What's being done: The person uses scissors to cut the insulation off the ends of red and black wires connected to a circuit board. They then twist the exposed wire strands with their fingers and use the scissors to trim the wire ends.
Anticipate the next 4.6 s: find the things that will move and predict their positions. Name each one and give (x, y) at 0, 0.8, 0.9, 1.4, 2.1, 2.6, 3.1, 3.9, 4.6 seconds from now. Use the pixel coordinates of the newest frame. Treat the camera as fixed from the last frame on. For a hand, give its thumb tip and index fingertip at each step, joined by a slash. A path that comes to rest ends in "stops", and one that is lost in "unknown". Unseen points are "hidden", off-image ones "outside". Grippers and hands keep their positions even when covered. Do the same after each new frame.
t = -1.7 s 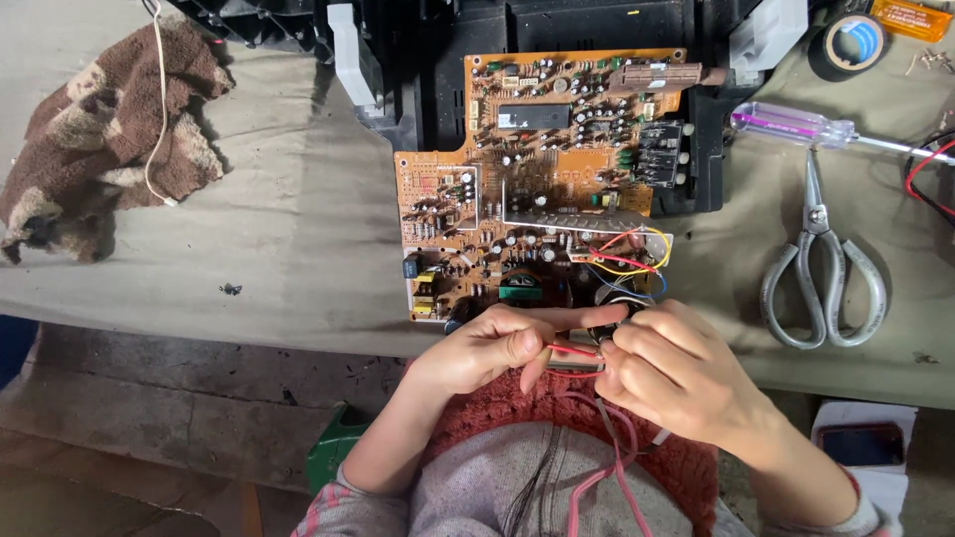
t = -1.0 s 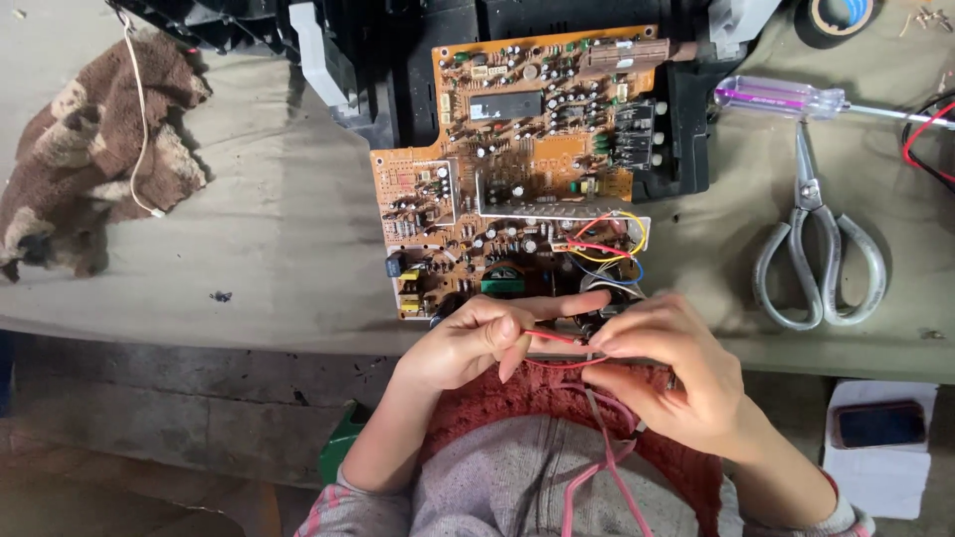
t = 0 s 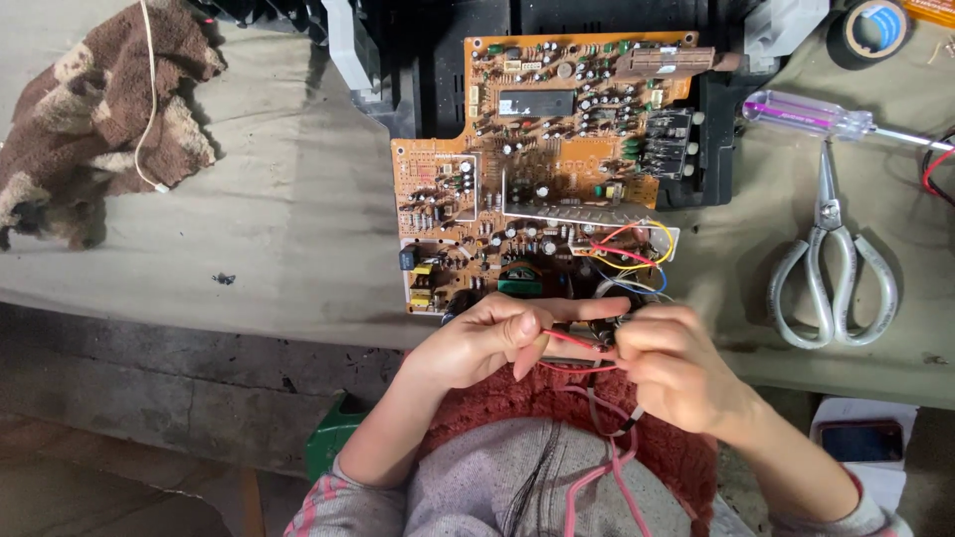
left hand: (535, 313)/(517, 378) (531, 325)/(517, 379) (530, 325)/(517, 380) (531, 328)/(521, 380) (543, 319)/(527, 384) (531, 317)/(515, 375) (542, 312)/(521, 376) (529, 331)/(517, 385) (533, 334)/(517, 390)
right hand: (626, 362)/(634, 374) (609, 358)/(617, 328) (610, 356)/(617, 319) (610, 353)/(592, 329) (607, 354)/(631, 346) (615, 340)/(589, 350) (625, 364)/(650, 393) (621, 360)/(602, 331) (609, 351)/(626, 372)

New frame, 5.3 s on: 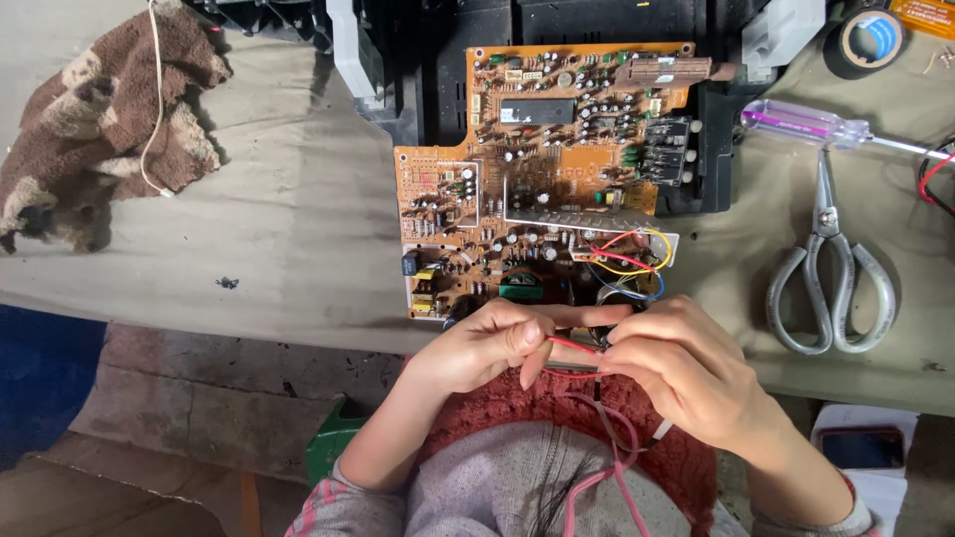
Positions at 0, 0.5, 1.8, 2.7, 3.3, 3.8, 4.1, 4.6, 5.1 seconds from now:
grey metal scissors: (828, 248) (828, 248) (844, 243) (667, 419) (682, 399) (684, 400) (684, 400) (675, 389) (662, 390)
red wire: (571, 343) (574, 342) (580, 332) (581, 309) stops
left hand: (536, 329)/(521, 383) (532, 325)/(519, 384) (538, 313)/(529, 369) (541, 283)/(529, 346) (534, 280)/(526, 342) (531, 282)/(519, 349) (531, 279)/(520, 351) (540, 280)/(525, 346) (540, 277)/(525, 346)
right hand: (609, 358)/(615, 349) (611, 385)/(628, 383) (807, 294)/(866, 266) (683, 461)/(636, 445) (719, 424)/(659, 427) (679, 442)/(665, 423) (682, 436)/(683, 415) (680, 414)/(664, 377) (659, 419)/(664, 385)

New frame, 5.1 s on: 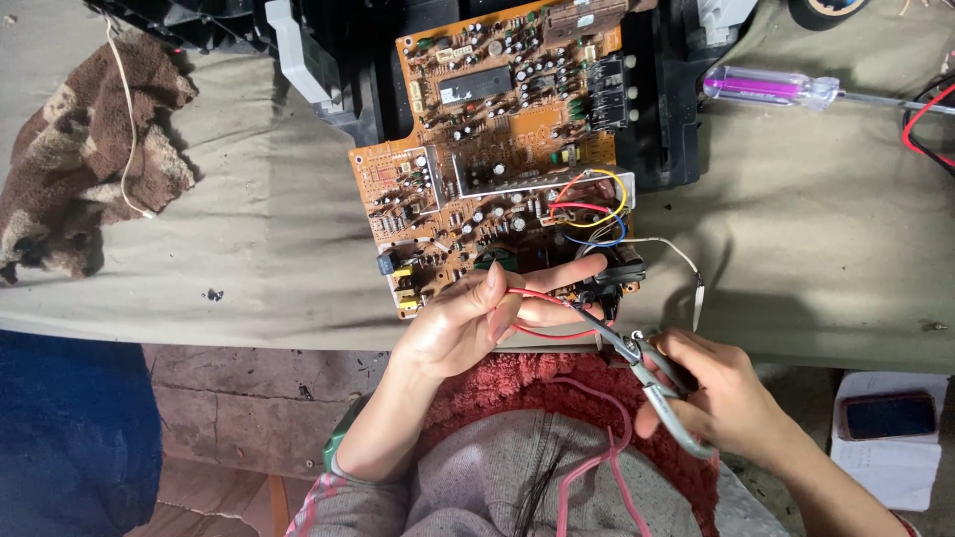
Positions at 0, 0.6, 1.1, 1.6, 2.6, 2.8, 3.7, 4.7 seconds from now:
grey metal scissors: (646, 374) (640, 377) (636, 403) (829, 290) (799, 215) stops
left hand: (495, 270)/(488, 340) (491, 276)/(486, 346) (502, 279)/(494, 346) (500, 279)/(489, 344) (496, 289)/(494, 351) stops
right hand: (651, 405)/(653, 370) (631, 408)/(647, 364) (715, 392)/(652, 458) (771, 321)/(805, 315) (592, 331)/(576, 312) (585, 335)/(582, 320) (597, 312)/(571, 299) (590, 308)/(588, 281)

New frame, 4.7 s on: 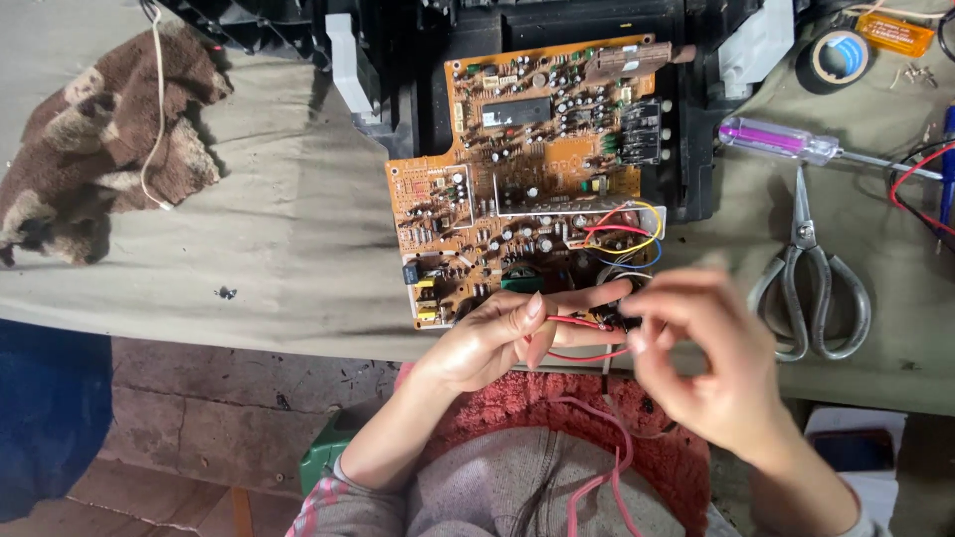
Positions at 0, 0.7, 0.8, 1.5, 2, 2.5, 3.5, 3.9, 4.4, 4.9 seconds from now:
red wire: (569, 319) (567, 319) (570, 320) (574, 330) (576, 320) (583, 331) (582, 297) (566, 308) (561, 311) (569, 318)
left hand: (538, 302)/(528, 364) (531, 299)/(530, 357) (536, 311)/(528, 366) (614, 324)/(624, 282) (612, 307)/(603, 251) (614, 315)/(581, 305) (619, 299)/(623, 285) (598, 312)/(604, 311) (590, 325)/(588, 318) (588, 330)/(583, 321)
right hand: (628, 326)/(630, 300) (609, 336)/(611, 314) (609, 335)/(618, 312) (630, 310)/(635, 299) (626, 304)/(631, 297) (626, 296)/(631, 293) (628, 297)/(631, 311) (615, 313)/(617, 341) (665, 405)/(680, 414) (752, 449)/(737, 431)

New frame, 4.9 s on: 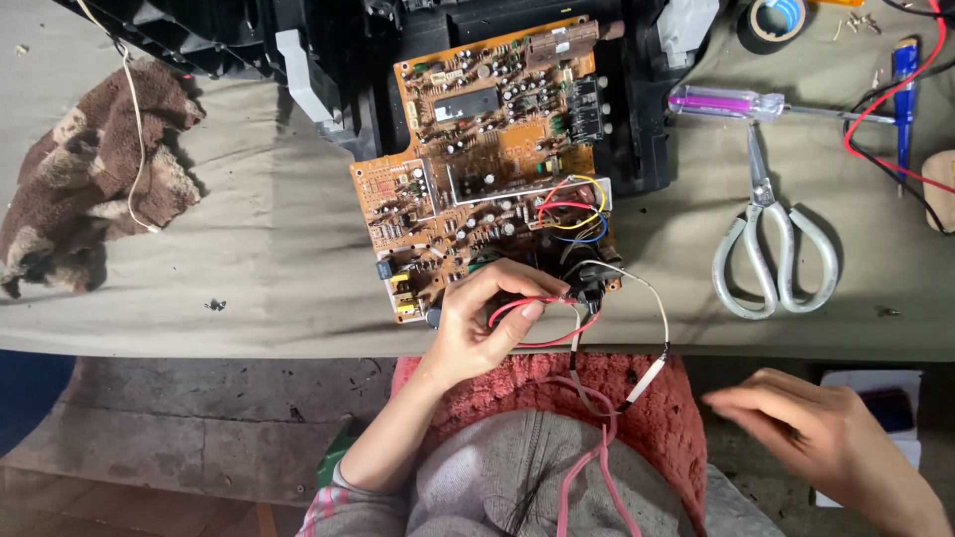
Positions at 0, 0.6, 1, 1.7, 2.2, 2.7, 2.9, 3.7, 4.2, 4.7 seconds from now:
grey metal scissors: (766, 216) (766, 216) (766, 216) (806, 248) (607, 427) (573, 422) (570, 424) (572, 418) (576, 409) (579, 427)
red wire: (525, 301) (544, 311) (555, 320) (548, 316) (538, 315) (535, 319) (535, 321) (534, 326) (532, 328) (534, 341)
left hand: (544, 311)/(539, 304) (534, 320)/(540, 312) (540, 320)/(541, 339) (533, 317)/(524, 315) (521, 323)/(505, 327) (522, 327)/(505, 329) (522, 328)/(504, 331) (526, 333)/(506, 339) (519, 331)/(498, 333) (527, 341)/(515, 338)
right hand: (735, 421)/(718, 404) (742, 475)/(652, 415) (699, 405)/(711, 339) (794, 317)/(836, 283) (671, 448)/(570, 483) (619, 459)/(552, 473) (608, 462)/(555, 483) (589, 455)/(565, 480) (607, 452)/(561, 463) (563, 483)/(574, 439)

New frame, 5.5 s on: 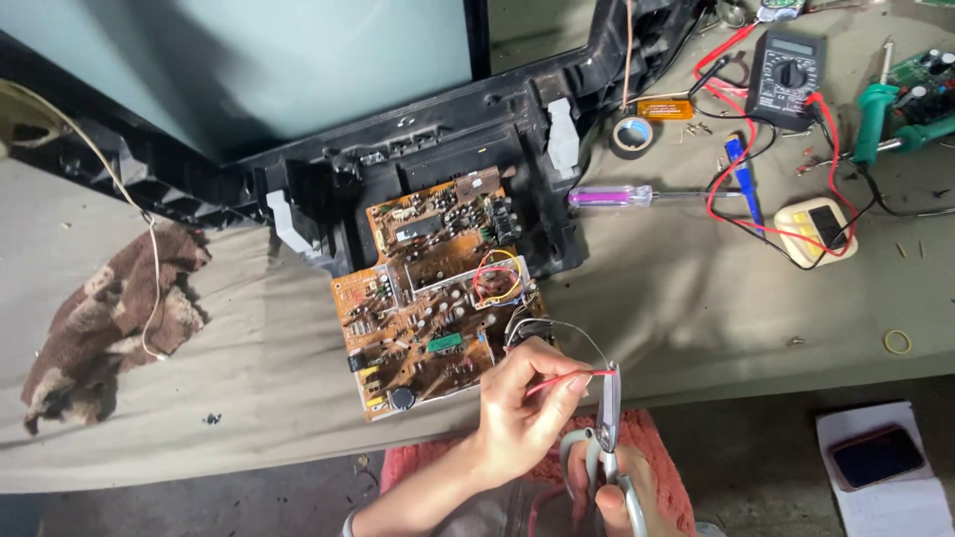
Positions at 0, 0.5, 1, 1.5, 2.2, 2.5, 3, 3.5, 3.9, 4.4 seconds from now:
grey metal scissors: (607, 455) (621, 434) (686, 271) (643, 266) stops
red wire: (567, 377) (544, 365) (495, 410) (504, 420) (483, 443) (470, 433) (508, 431) (565, 308) (557, 333) (547, 369)
left hand: (581, 381)/(571, 375) (556, 366)/(546, 361) (445, 422)/(465, 416) (459, 434)/(440, 422) (451, 455)/(462, 453) (433, 447)/(435, 467) (509, 486)/(518, 488) (439, 410)/(431, 380) (477, 377)/(476, 363) (519, 364)/(523, 336)
right hand: (616, 502)/(584, 496) (632, 464)/(588, 491) (682, 303)/(717, 295) (563, 403)/(557, 382) (503, 430)/(491, 430) (492, 423)/(487, 420) (523, 416)/(517, 397) (594, 335)/(575, 304) (586, 346)/(560, 328) (569, 382)/(568, 363)

